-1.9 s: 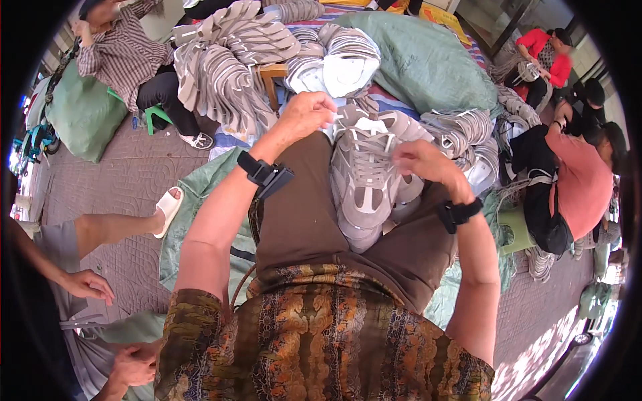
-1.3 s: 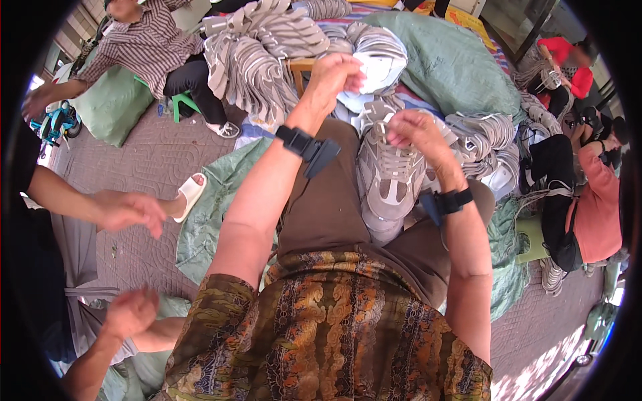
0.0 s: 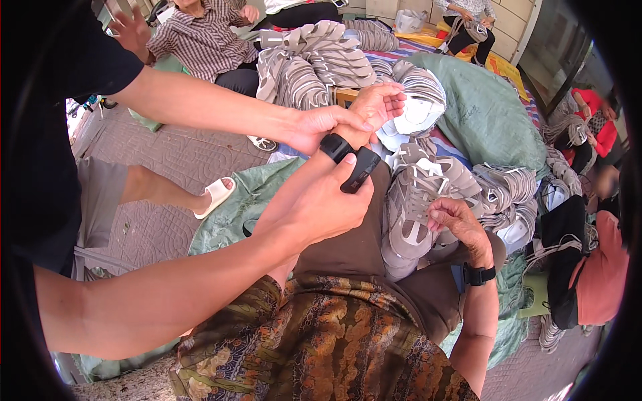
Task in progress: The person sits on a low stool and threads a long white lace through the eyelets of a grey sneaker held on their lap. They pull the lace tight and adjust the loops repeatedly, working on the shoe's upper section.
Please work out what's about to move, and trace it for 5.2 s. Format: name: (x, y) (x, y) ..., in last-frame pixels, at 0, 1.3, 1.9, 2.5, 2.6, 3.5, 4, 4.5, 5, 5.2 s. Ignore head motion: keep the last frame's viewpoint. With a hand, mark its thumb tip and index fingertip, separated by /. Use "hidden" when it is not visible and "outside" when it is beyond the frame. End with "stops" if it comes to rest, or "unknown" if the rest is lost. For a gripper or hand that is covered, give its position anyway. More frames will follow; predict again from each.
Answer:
left hand: (381, 109)/(386, 114) (354, 138)/(360, 138) (390, 100)/(394, 100) (431, 222)/(438, 220) (429, 225)/(433, 223) (459, 246)/(462, 242) (457, 248)/(459, 259) (463, 256)/(465, 255) (438, 236)/(444, 230) (396, 173)/(401, 168)
right hand: (433, 211)/(430, 215) (426, 206)/(421, 209) (434, 197)/(427, 199) (474, 166)/(468, 163) (477, 157)/(471, 157) (472, 158)/(466, 158) (448, 172)/(450, 170) (443, 163)/(440, 163) (450, 177)/(444, 178) (451, 194)/(450, 192)

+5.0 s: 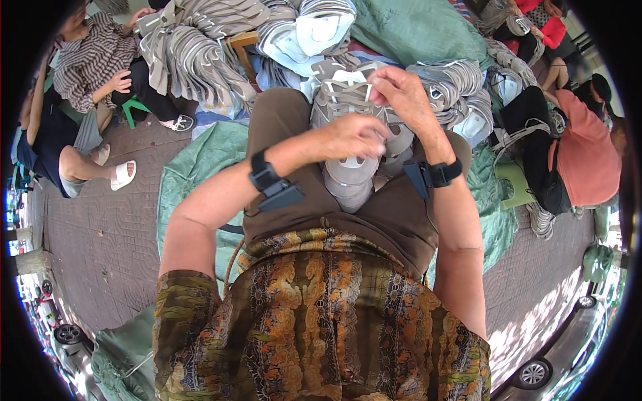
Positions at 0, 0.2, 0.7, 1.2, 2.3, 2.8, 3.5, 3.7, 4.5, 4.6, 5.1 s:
grey sneaker upper with pale blue lining: (348, 112) (349, 126) (351, 123) (348, 124) (346, 53) (311, 54) (322, 62) (342, 69) (331, 67) (327, 66) (312, 73)
grey sneaker upper with white stripe: hidden hidden hidden hidden (354, 132) (344, 128) (344, 135) (342, 138) (342, 141) stops
left hand: (382, 149)/(388, 140) (311, 96)/(316, 88) (319, 84)/(330, 75) (332, 74)/(338, 70) (340, 102)/(335, 98) (291, 47)/(273, 58) (302, 53)/(281, 64) (323, 63)/(302, 69) (308, 63)/(292, 72) (306, 59)/(291, 71) (288, 63)/(283, 72)
right hand: (376, 80)/(370, 84) (385, 99)/(384, 97) (392, 94)/(388, 88) (357, 195)/(343, 175) (366, 31)/(363, 25) (352, 63)/(355, 50) (357, 92)/(353, 97) (339, 104)/(332, 108) (331, 95)/(323, 89) (324, 97)/(318, 93) (356, 116)/(352, 112)

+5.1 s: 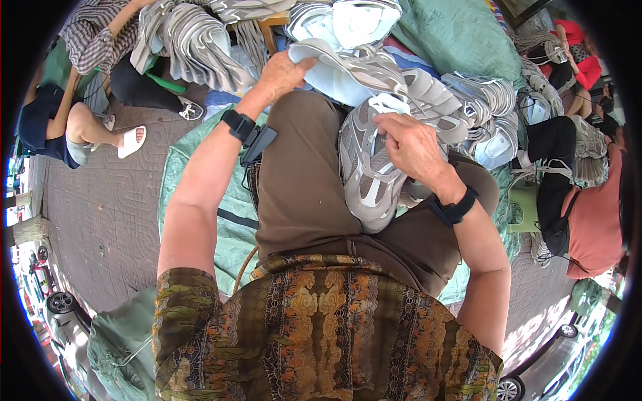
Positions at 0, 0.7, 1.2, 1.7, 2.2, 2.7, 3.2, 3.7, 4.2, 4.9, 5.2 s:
grey sneaker upper with pale blue lining: (343, 72) (317, 78) (340, 77) (318, 71) stops
long off-white shoelace: hidden hidden hidden hidden hidden (439, 219) (520, 219) (444, 293) (460, 250) (320, 237) (307, 240)
left hand: (317, 58)/(309, 66) (276, 97)/(272, 89) (278, 65)/(288, 63) (264, 77)/(273, 67) (325, 155)/(331, 151) (341, 165)/(347, 162) (361, 185)/(371, 180) (438, 286)/(479, 238) (85, 134)/(95, 112) (74, 168)/(76, 152) (88, 171)/(91, 158)
right hand: (390, 135)/(386, 130) (377, 88)/(384, 80) (433, 82)/(434, 73) (444, 230)/(443, 231) (428, 208)/(427, 210) (443, 212)/(439, 213) (540, 209)/(533, 209) (456, 304)/(453, 302) (539, 275)/(534, 271) (536, 261)/(538, 257) (537, 267)/(537, 262)

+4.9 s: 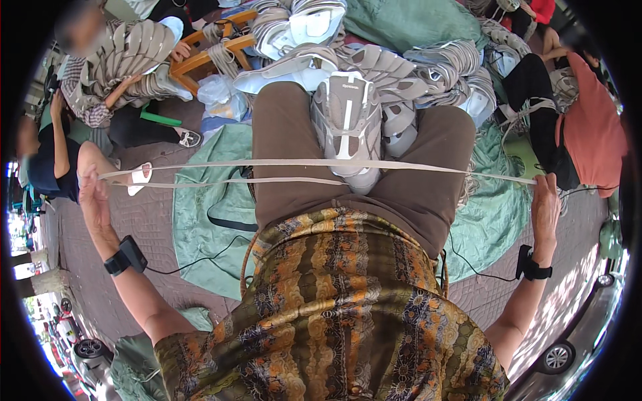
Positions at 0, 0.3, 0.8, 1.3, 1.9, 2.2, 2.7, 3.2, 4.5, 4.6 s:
long off-white shoelace: (291, 162) (287, 179) (243, 180) (302, 183) (313, 188) (311, 189) (310, 188) (311, 191) (332, 190) (333, 190)
left hand: (92, 175)/(94, 163) (105, 179)/(107, 169) (128, 176)/(132, 173) (236, 136)/(239, 129) (332, 102)/(333, 76) (337, 96)/(339, 77) (338, 113)/(344, 103) (330, 128)/(336, 127) (352, 161)/(351, 149) (351, 161)/(351, 150)
right hand: (540, 185)/(540, 181) (546, 196)/(544, 191) (548, 209)/(548, 200) (432, 144)/(431, 143) (359, 138)/(355, 135) (362, 141)/(360, 139) (363, 135)/(364, 133) stops

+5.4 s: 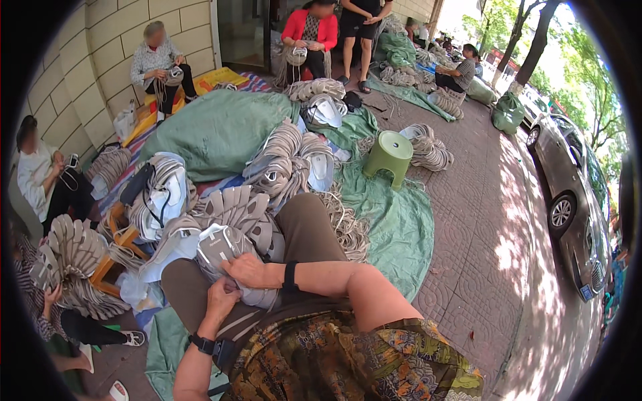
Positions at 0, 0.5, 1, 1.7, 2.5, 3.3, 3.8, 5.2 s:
grey sneaker upper with white stripe: (229, 257) (225, 257) (226, 257) (225, 259) (235, 275) (230, 270) (231, 263) (231, 263)
long off-white shoelace: (241, 323) (240, 323) (239, 325) (222, 310) (242, 284) (261, 260) (233, 270) (250, 260)
left hand: (237, 289)/(233, 286) (226, 278)/(223, 276) (228, 280)/(224, 276) (178, 323)/(175, 318) (216, 301)/(211, 289) (220, 292)/(218, 286) (127, 330)/(125, 322) (195, 302)/(197, 299)
right hand: (237, 277)/(231, 267) (236, 274)/(232, 267) (239, 274)/(235, 270) (232, 293)/(241, 295) (294, 294)/(301, 293) (433, 156)/(425, 159) (435, 142)/(430, 142) (290, 242)/(288, 240)

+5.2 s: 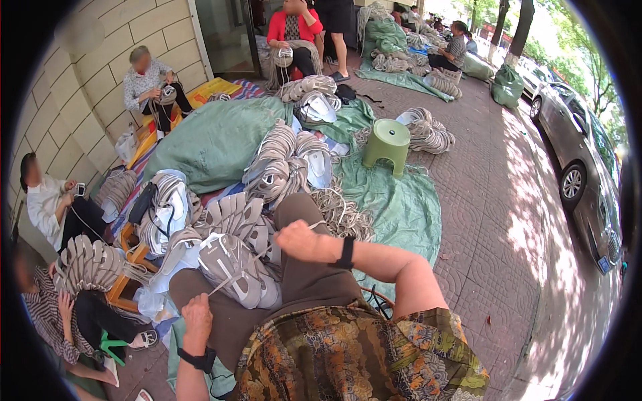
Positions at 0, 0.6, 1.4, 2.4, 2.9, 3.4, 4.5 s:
long off-white shoelace: (251, 263) (249, 264) (247, 269) (238, 271) (242, 269) (217, 294) (237, 277)
left hand: (204, 307)/(205, 303) (151, 361)/(148, 358) outside outside outside outside (207, 275)/(208, 271)
right hand: (287, 243)/(285, 240) (396, 167)/(394, 162) (467, 179)/(466, 177) unknown

